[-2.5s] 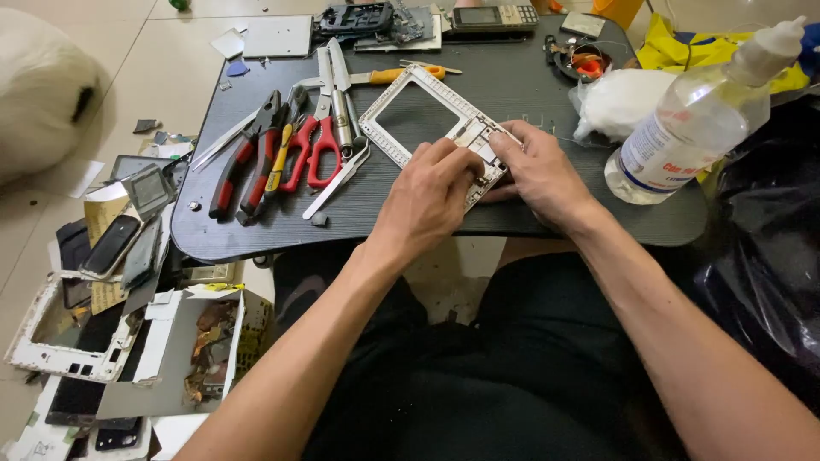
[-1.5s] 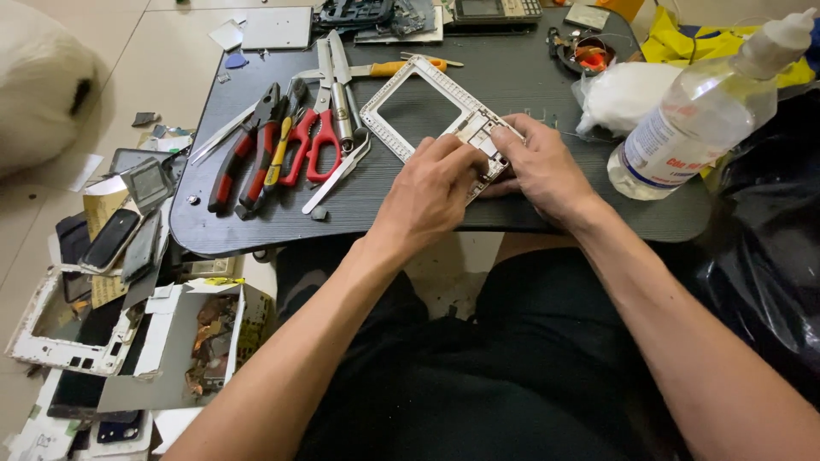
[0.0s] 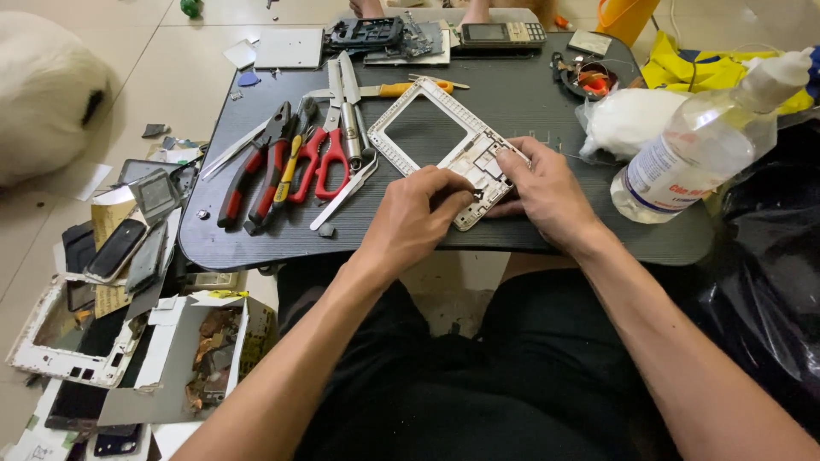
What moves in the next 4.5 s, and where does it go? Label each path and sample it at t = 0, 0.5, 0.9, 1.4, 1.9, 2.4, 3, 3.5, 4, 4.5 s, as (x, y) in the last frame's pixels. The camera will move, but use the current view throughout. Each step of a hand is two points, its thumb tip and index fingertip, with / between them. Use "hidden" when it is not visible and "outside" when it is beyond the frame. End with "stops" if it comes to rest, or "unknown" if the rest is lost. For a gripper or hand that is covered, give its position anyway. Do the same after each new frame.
white plastic tablet frame: (447, 150) (448, 148) (469, 127) (508, 110) (504, 123) stops
small metal blade piece: (477, 193) (474, 191) (460, 178) (441, 163) (437, 157) (426, 149) (426, 151) (428, 154) hidden hidden
left hand: (467, 198)/(469, 193) (465, 196)/(468, 194) (453, 183)/(453, 181) (436, 170)/(439, 171) (433, 163)/(435, 165) (423, 158)/(426, 160) (423, 159)/(424, 164) stops
right hand: (502, 149)/(493, 145) (500, 148)/(491, 146) (520, 145)/(511, 142) (488, 171)/(505, 142) (479, 162)/(492, 136) (479, 173)/(494, 135) (473, 162)/(481, 140) stops

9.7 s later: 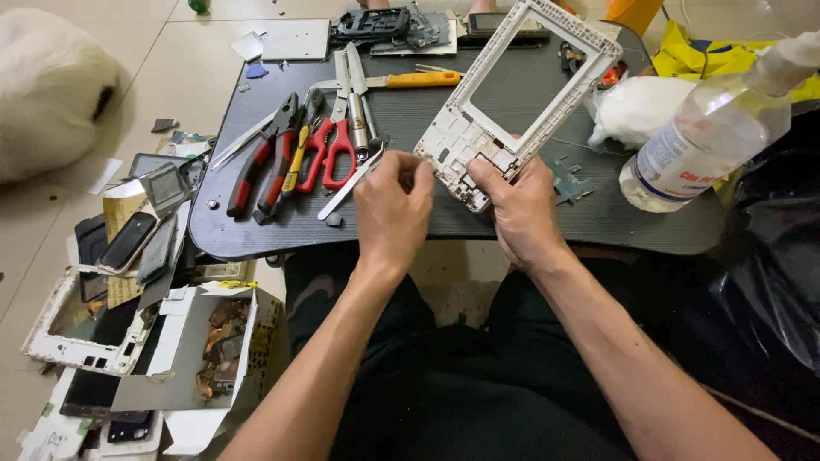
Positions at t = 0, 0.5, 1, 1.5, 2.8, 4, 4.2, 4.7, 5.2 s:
small metal blade piece: hidden hidden hidden hidden (429, 146) (431, 155) (429, 154) (428, 156) (436, 164)
right hand: (466, 165)/(480, 136) (466, 165)/(478, 139) (465, 164)/(481, 133) (464, 164)/(477, 136) (482, 149)/(508, 127) (490, 158)/(512, 132) (490, 159)/(509, 132) (490, 160)/(510, 134) (491, 162)/(511, 139)

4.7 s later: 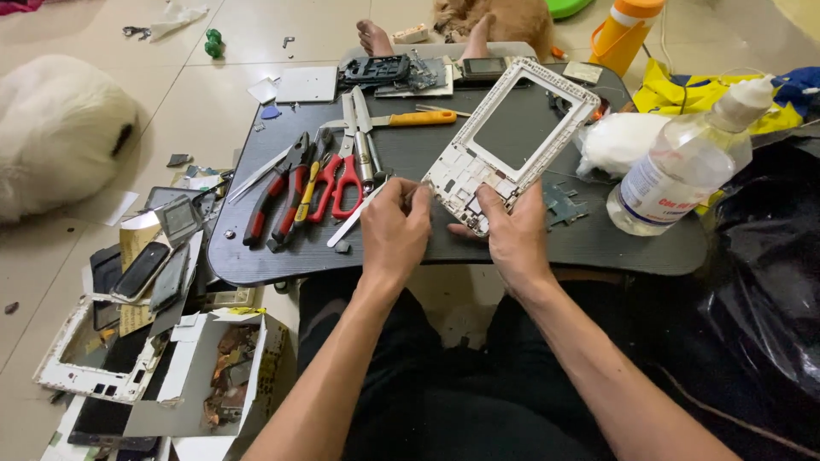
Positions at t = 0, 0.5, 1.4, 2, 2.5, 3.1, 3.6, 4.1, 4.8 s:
white plastic tablet frame: (507, 151) (507, 151) (507, 154) (505, 153) (486, 161) (469, 181) stops
small metal blade piece: (427, 183) (434, 190) (434, 189) (434, 191) (424, 181) (465, 196) stops
left hand: (426, 194)/(428, 200) (430, 197)/(431, 201) (430, 197)/(429, 202) (429, 198)/(431, 202) (420, 190)/(421, 185) (457, 200)/(455, 199) stops
right hand: (484, 187)/(501, 164) (484, 189)/(502, 168) (485, 188)/(502, 166) (484, 190)/(500, 169) (489, 192)/(497, 173) (485, 207)/(484, 176) stops

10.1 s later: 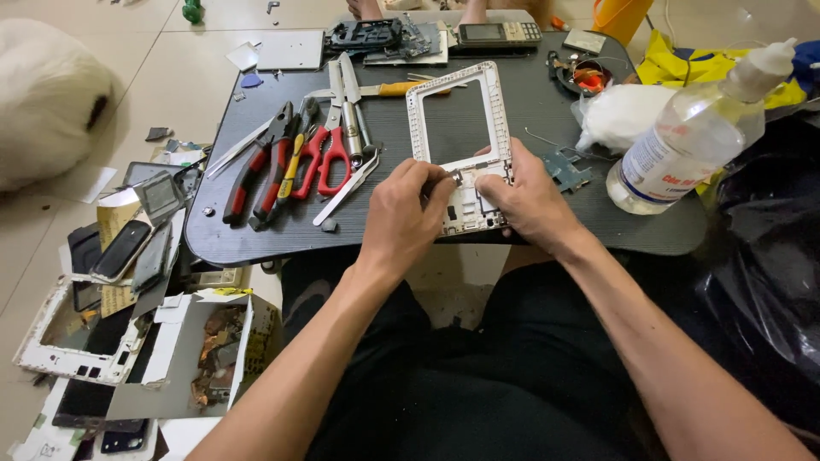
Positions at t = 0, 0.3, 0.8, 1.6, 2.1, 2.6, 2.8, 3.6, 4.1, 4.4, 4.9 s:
white plastic tablet frame: (460, 150) (460, 150) (458, 151) (457, 150) (456, 149) (456, 148) (468, 138) (458, 175) (448, 186) (462, 157) (488, 142)
small metal blade piece: (456, 175) (457, 176) (454, 169) (453, 169) (456, 170) (453, 174) (406, 149) (386, 161) stops
left hand: (450, 181)/(445, 183) (451, 183)/(446, 185) (450, 176)/(445, 178) (448, 174)/(444, 179) (451, 176)/(448, 181) (451, 182)/(447, 187) (400, 157)/(401, 161) (388, 170)/(385, 170) stops
right hand: (479, 180)/(480, 161) (482, 180)/(480, 160) (479, 183)/(480, 163) (478, 183)/(478, 163) (479, 185)/(476, 164) (478, 181)/(477, 160) (481, 172)/(480, 148) (448, 229)/(459, 191) (434, 204)/(478, 137) (471, 152)/(487, 159) (486, 149)/(508, 147)

